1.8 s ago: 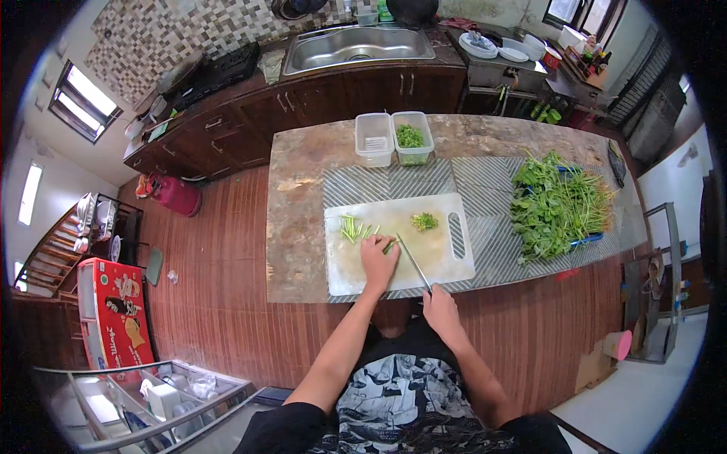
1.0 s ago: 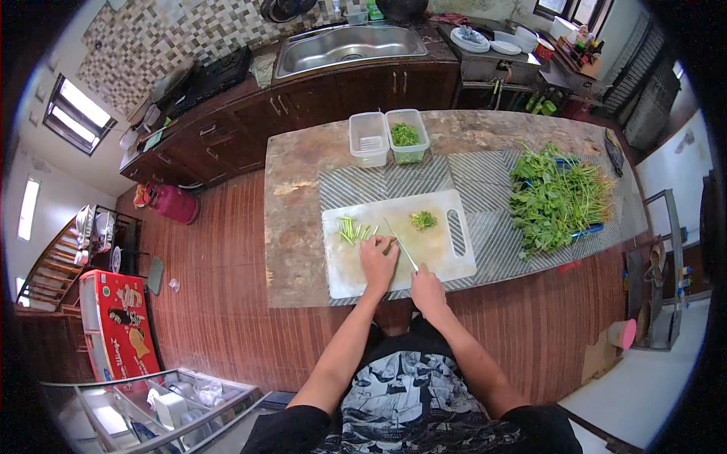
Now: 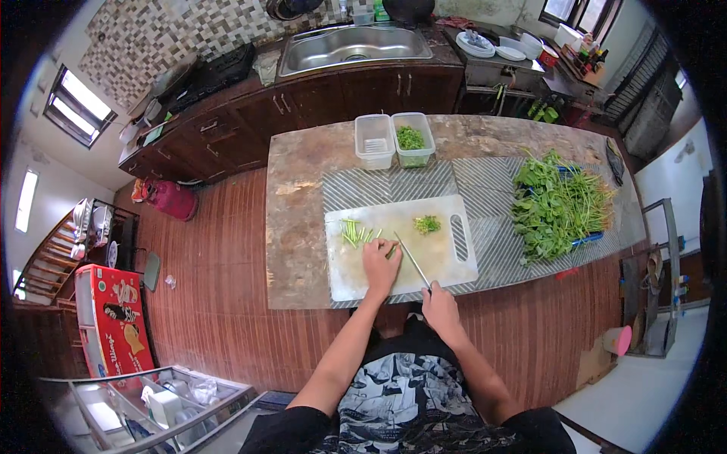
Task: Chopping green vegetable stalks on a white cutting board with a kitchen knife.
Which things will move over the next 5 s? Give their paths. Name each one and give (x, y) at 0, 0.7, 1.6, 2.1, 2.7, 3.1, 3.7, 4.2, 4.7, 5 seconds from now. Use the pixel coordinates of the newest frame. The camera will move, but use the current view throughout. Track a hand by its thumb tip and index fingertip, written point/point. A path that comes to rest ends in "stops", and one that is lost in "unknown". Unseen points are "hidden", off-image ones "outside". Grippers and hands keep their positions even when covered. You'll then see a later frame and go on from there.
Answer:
kitchen knife: (416, 266) (405, 252) (413, 262) (404, 250) (425, 255) (413, 261) (409, 261) (417, 266) (417, 254) (425, 248)
right hand: (423, 290)/(432, 292) (412, 278)/(420, 277) (421, 286)/(429, 287) (411, 274)/(419, 276) (428, 279)/(436, 279) (421, 285)/(429, 287) (415, 284)/(424, 284) (423, 289)/(431, 289) (425, 278)/(433, 281) (428, 271)/(435, 275)

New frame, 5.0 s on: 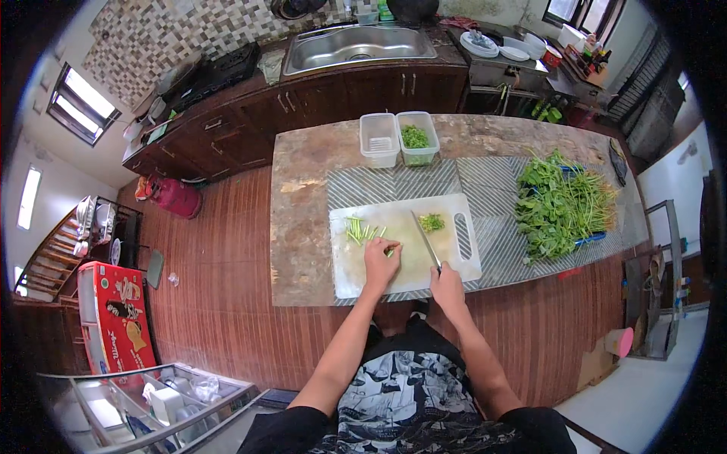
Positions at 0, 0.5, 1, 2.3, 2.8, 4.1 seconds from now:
kitchen knife: (429, 246) (426, 249) (431, 246) (424, 263) (425, 261) (418, 250)
right hand: (431, 269)/(438, 273) (431, 271)/(439, 276) (432, 269)/(440, 276) (432, 286)/(440, 289) (437, 283)/(445, 286) (424, 273)/(432, 275)

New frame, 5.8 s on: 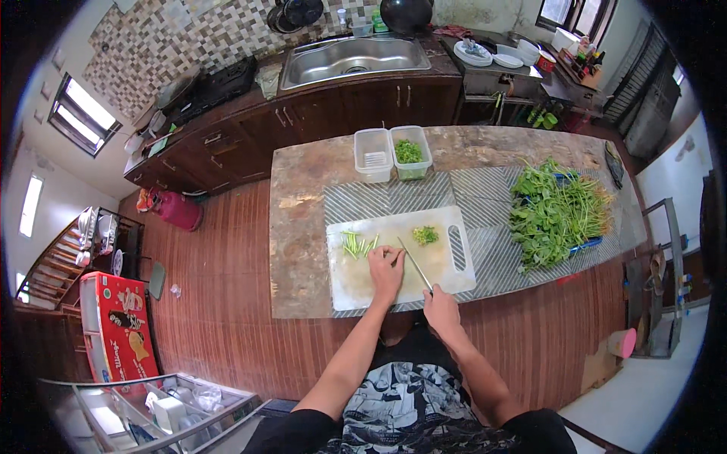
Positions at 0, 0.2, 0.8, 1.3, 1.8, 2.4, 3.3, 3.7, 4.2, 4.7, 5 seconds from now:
kitchen knife: (418, 270) (417, 270) (417, 276) (428, 265) (426, 265) (443, 278) (439, 287) (438, 287) (437, 282) (431, 272) (424, 270)
left hand: (401, 254)/(398, 252) (401, 254)/(398, 251) (400, 254)/(397, 251) (401, 255)/(399, 251) (432, 283)/(436, 263) (409, 248)/(409, 234) (409, 229)/(411, 228) (411, 231)/(413, 227) (408, 237)/(406, 235) (403, 244)/(403, 240) (404, 244)/(403, 241)
right hand: (424, 292)/(433, 296) (423, 293)/(431, 295) (419, 292)/(428, 294) (429, 282)/(438, 287) (435, 286)/(445, 284) (448, 299)/(458, 297) (443, 307)/(453, 307) (443, 307)/(452, 307) (443, 305)/(452, 304) (439, 291)/(444, 297) (431, 288)/(436, 297)

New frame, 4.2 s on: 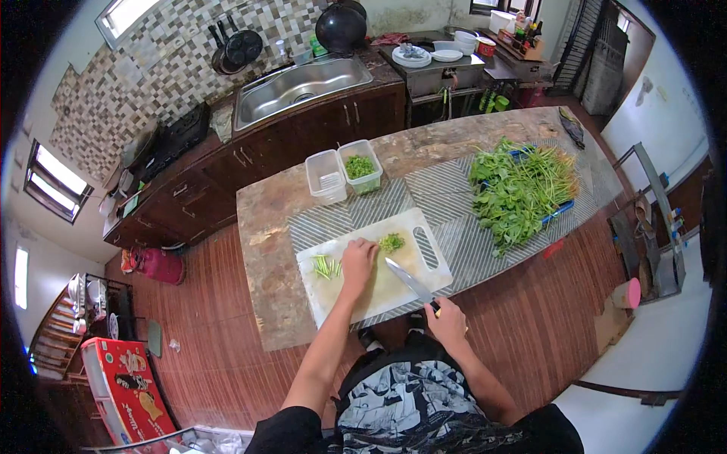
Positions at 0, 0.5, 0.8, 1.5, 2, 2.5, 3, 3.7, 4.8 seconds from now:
kitchen knife: (415, 285) (406, 276) (398, 276) (397, 276) (394, 265) (393, 267) (400, 270) (410, 277) (407, 277)
right hand: (425, 305)/(434, 303) (417, 293)/(425, 298) (409, 292)/(417, 299) (401, 290)/(410, 297) (404, 284)/(412, 291) (402, 283)/(410, 290) (409, 287)/(417, 295) (420, 294)/(427, 301) (415, 293)/(423, 300)

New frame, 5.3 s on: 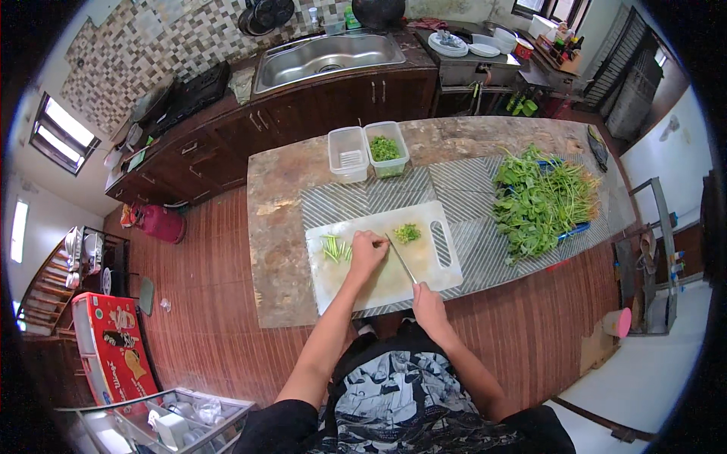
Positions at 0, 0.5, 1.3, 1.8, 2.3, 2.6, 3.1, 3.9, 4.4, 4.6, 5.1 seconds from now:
kitchen knife: (406, 264) (403, 260) (409, 272) (412, 277) (415, 275) (412, 272) (404, 261) (397, 248) (404, 254) (403, 258) (398, 256)
right hand: (413, 284)/(417, 292) (413, 279)/(417, 288) (414, 289)/(422, 297) (419, 295)/(426, 302) (425, 295)/(430, 303) (420, 291)/(426, 299) (411, 279)/(416, 288) (406, 266)/(412, 275) (413, 273)/(417, 282) (412, 277)/(417, 287) (407, 275)/(411, 283)

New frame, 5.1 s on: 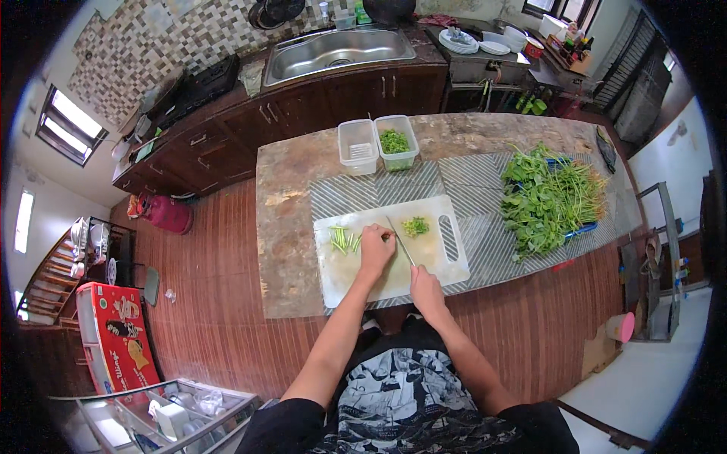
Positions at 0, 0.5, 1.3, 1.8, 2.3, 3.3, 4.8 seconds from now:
kitchen knife: (404, 250) (417, 259) (425, 258) (427, 263) (426, 264) (425, 264) hidden
left hand: (391, 236)/(390, 235) (391, 235)/(391, 235) (397, 222)/(397, 217) (400, 224)/(401, 221) (400, 223)/(397, 221) (399, 229)/(398, 225) (386, 250)/(386, 245)
right hand: (413, 269)/(417, 277) (424, 280)/(429, 288) (433, 278)/(435, 287) (434, 281)/(436, 290) unknown

